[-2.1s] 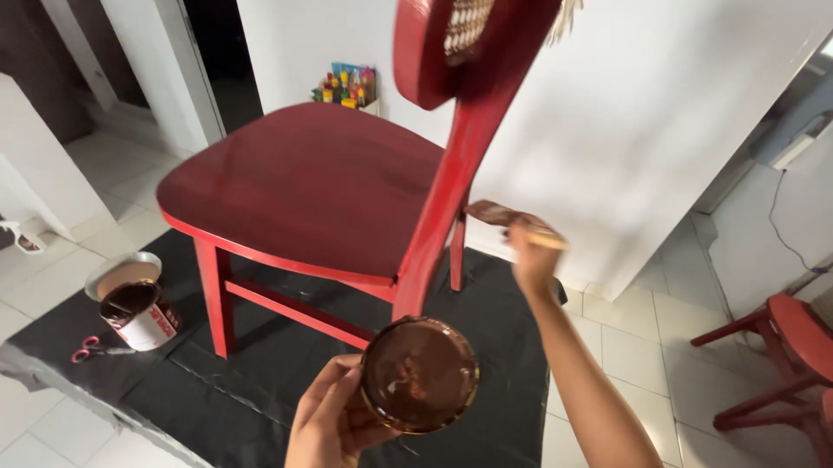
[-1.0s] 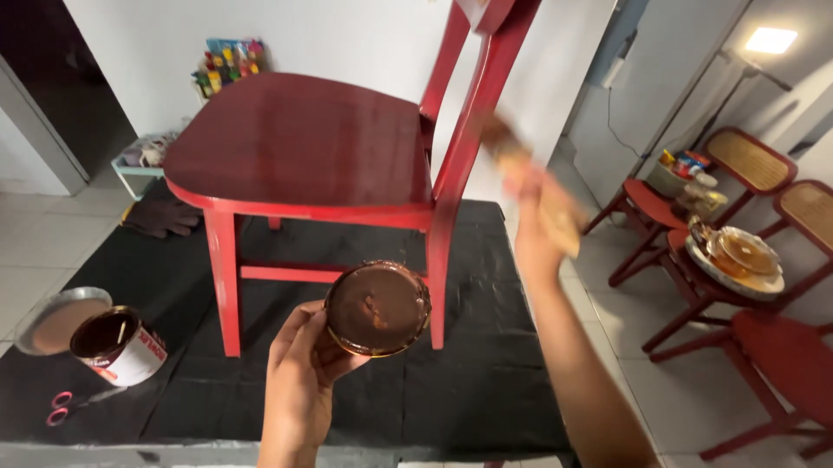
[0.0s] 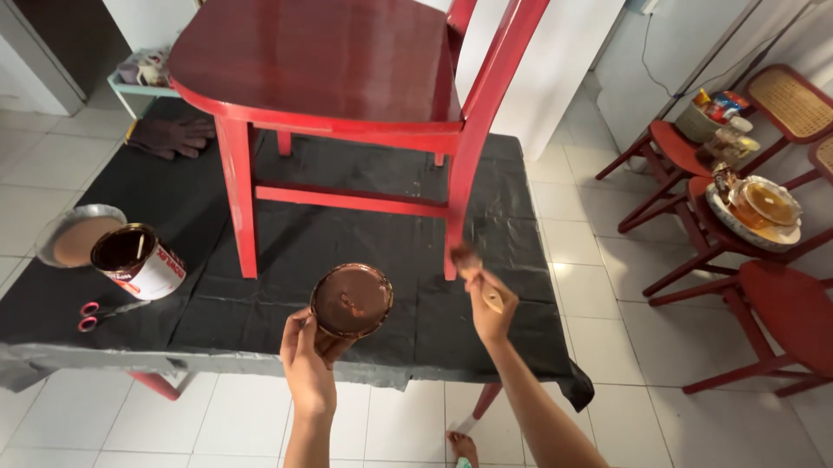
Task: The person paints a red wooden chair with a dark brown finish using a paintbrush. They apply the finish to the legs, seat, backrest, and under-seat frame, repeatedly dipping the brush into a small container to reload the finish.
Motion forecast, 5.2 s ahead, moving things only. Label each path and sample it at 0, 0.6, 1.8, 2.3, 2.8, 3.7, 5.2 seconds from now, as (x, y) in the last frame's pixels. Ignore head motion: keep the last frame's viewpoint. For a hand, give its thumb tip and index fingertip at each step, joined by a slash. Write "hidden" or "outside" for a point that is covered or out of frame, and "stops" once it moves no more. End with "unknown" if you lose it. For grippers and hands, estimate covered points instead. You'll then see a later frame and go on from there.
wooden-handled paintbrush: (478, 278) (477, 262) (374, 227) (278, 175) (260, 229) (271, 265) (292, 183)
small round container of brown finish: (351, 303) (342, 312) (275, 331) (201, 296) (160, 284) (190, 282) (203, 307)
left hand: (307, 318)/(320, 312) (300, 328)/(312, 322) (230, 356)/(245, 348) (145, 321)/(166, 310) (101, 297)/(125, 283) (144, 287)/(166, 282) (162, 314)/(179, 311)
right hand: (475, 274)/(473, 269) (481, 265)/(474, 258) (384, 230)/(371, 216) (278, 188)/(281, 176) (261, 231)/(262, 225) (287, 257)/(274, 258) (292, 186)/(292, 174)

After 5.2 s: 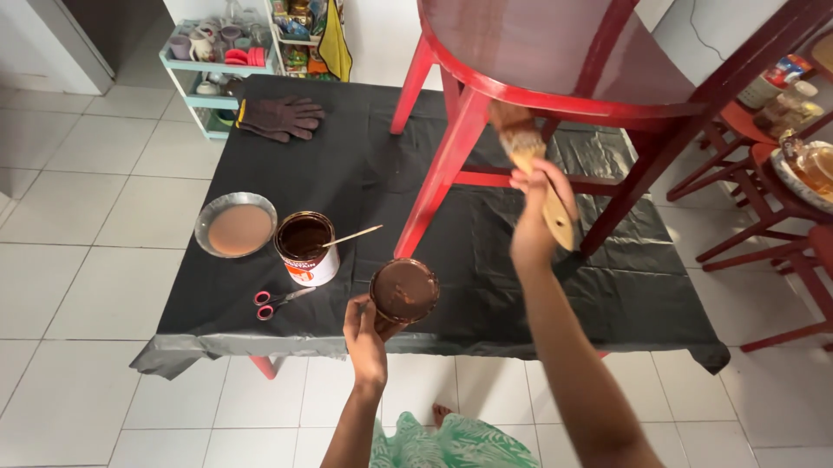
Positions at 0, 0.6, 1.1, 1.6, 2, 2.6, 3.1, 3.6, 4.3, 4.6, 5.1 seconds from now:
wooden-handled paintbrush: (535, 173) (493, 194) (483, 214) (453, 243) (441, 270) (429, 269) (483, 205) (506, 169) (514, 217) (392, 106) (518, 177)
small round container of brown finish: (404, 294) (392, 300) (384, 310) (375, 330) (359, 342) (356, 343) (367, 338) (382, 321) (413, 302) (427, 299) (442, 300)
left hand: (369, 302)/(378, 298) (356, 310)/(366, 306) (347, 321)/(359, 315) (339, 341)/(350, 336) (325, 358)/(334, 350) (324, 359)/(332, 351) (332, 350)/(343, 344) (347, 330)/(356, 327) (375, 309)/(386, 304) (390, 304)/(401, 300) (405, 304)/(416, 299)
right hand: (538, 176)/(533, 164) (493, 194)/(489, 190) (483, 212)/(480, 208) (449, 242)/(448, 236) (441, 265)/(439, 264) (429, 262)/(428, 261) (483, 212)/(482, 202) (512, 176)/(510, 162) (510, 212)/(508, 199) (376, 123)/(382, 98) (498, 197)/(510, 177)

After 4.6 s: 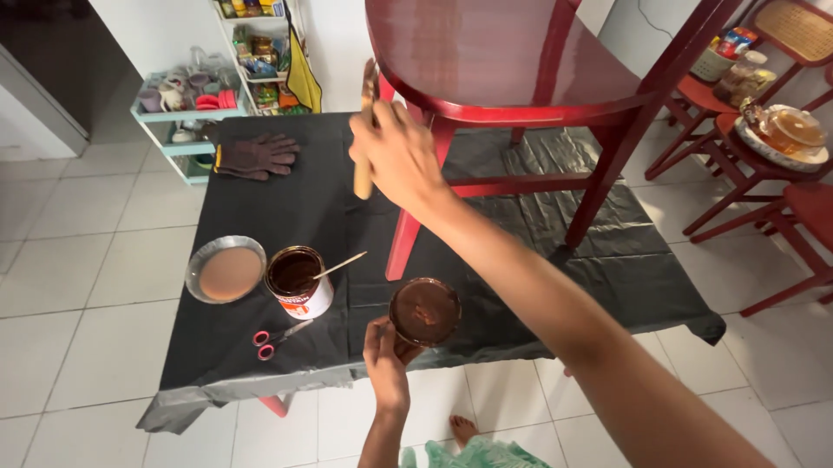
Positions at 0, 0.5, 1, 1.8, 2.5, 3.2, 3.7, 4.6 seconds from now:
wooden-handled paintbrush: (367, 127) (500, 183) (571, 197) (581, 191) (709, 159) (466, 169) (505, 171) (531, 288)
small round container of brown finish: (424, 315) (440, 313) (477, 304) (492, 289) (493, 286) (452, 297) (446, 313) (468, 301)
left hand: (388, 324)/(399, 319) (403, 322)/(414, 315) (441, 307)/(452, 304) (459, 295)/(468, 290) (459, 292)/(468, 288) (421, 305)/(429, 298) (411, 320)/(422, 314) (434, 306)/(444, 302)
right hand: (353, 146)/(356, 121) (483, 205)/(492, 184) (567, 215)/(568, 202) (580, 201)/(580, 196) (725, 153)/(714, 149) (470, 182)/(475, 163) (493, 189)/(491, 168) (529, 283)/(518, 282)

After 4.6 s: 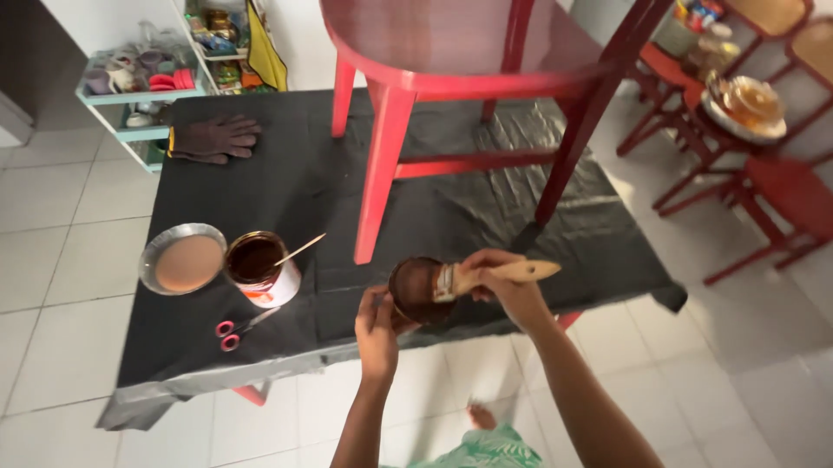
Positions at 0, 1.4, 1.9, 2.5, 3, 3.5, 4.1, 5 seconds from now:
wooden-handled paintbrush: (482, 276) (461, 150) (486, 149) (514, 164) (565, 176) (574, 174) (524, 182) (460, 201)
small round container of brown finish: (420, 291) (411, 268) (416, 266) (428, 262) (438, 270) (440, 274) (436, 277) (408, 282)
left hand: (385, 297)/(396, 292) (386, 290)/(391, 283) (388, 287)/(395, 281) (400, 279)/(406, 273) (409, 286)/(415, 280) (412, 291)/(417, 284) (408, 294)/(414, 287) (381, 303)/(387, 298)
right hand: (480, 271)/(469, 270) (460, 139)/(455, 135) (478, 138)/(473, 137) (509, 158)/(503, 152) (563, 166)/(560, 175) (573, 168)/(570, 173) (513, 179)/(518, 179) (456, 219)/(457, 200)

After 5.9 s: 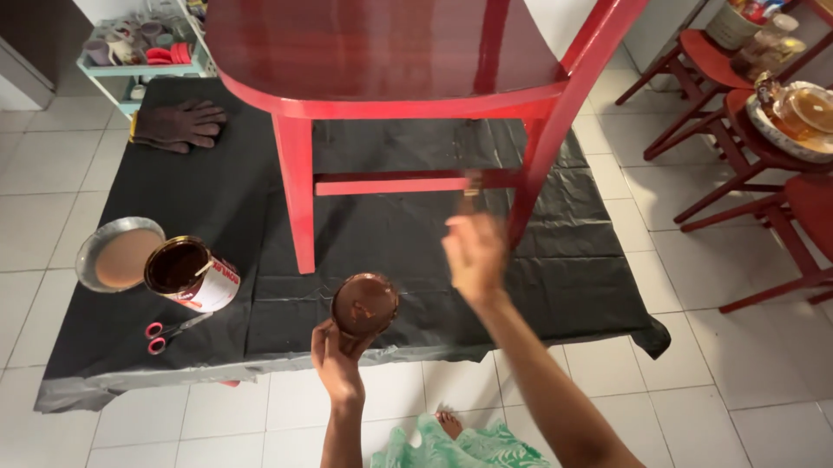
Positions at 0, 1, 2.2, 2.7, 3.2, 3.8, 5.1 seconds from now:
wooden-handled paintbrush: (470, 214) (492, 231) (420, 222) (446, 256) (419, 274) (480, 277) (512, 171)
small round container of brown finish: (364, 307) (365, 308) (310, 295) (331, 280) (353, 282) (392, 276) (356, 280)
left hand: (332, 327)/(340, 320) (332, 327)/(339, 320) (275, 313)/(286, 306) (292, 290)/(304, 285) (319, 288)/(330, 283) (354, 285)/(365, 278) (318, 292)/(328, 285)
right hand: (448, 238)/(451, 228) (471, 242)/(474, 233) (411, 234)/(406, 222) (450, 246)/(442, 240) (411, 264)/(408, 269) (502, 279)/(496, 281) (512, 164)/(511, 147)

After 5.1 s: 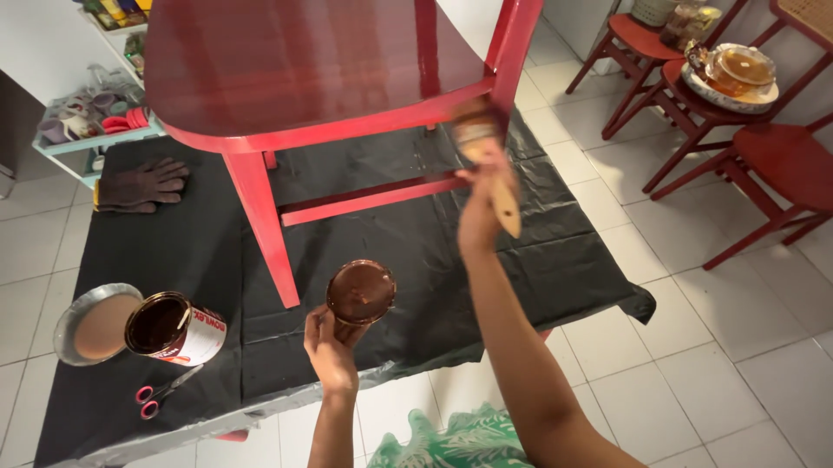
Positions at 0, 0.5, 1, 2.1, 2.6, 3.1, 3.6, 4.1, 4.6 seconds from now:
wooden-handled paintbrush: (489, 166) (505, 158) (507, 160) (319, 181) (341, 182) (353, 176) (363, 195) (466, 163) (466, 167)
small round container of brown finish: (361, 294) (359, 295) (360, 295) (316, 309) (311, 311) (311, 313) (337, 306) (353, 304) (354, 304)
left hand: (326, 311)/(334, 304) (325, 314)/(332, 305) (327, 312)/(335, 304) (280, 333)/(290, 324) (275, 336)/(285, 327) (275, 337)/(286, 328) (301, 328)/(311, 318) (318, 325)/(327, 317) (320, 324)/(328, 315)
right hand: (488, 161)/(484, 145) (507, 150)/(504, 135) (503, 154)/(497, 146) (310, 176)/(302, 169) (333, 176)/(323, 168) (348, 176)/(337, 168) (366, 205)/(355, 192) (454, 170)/(450, 160) (459, 167)/(454, 157)

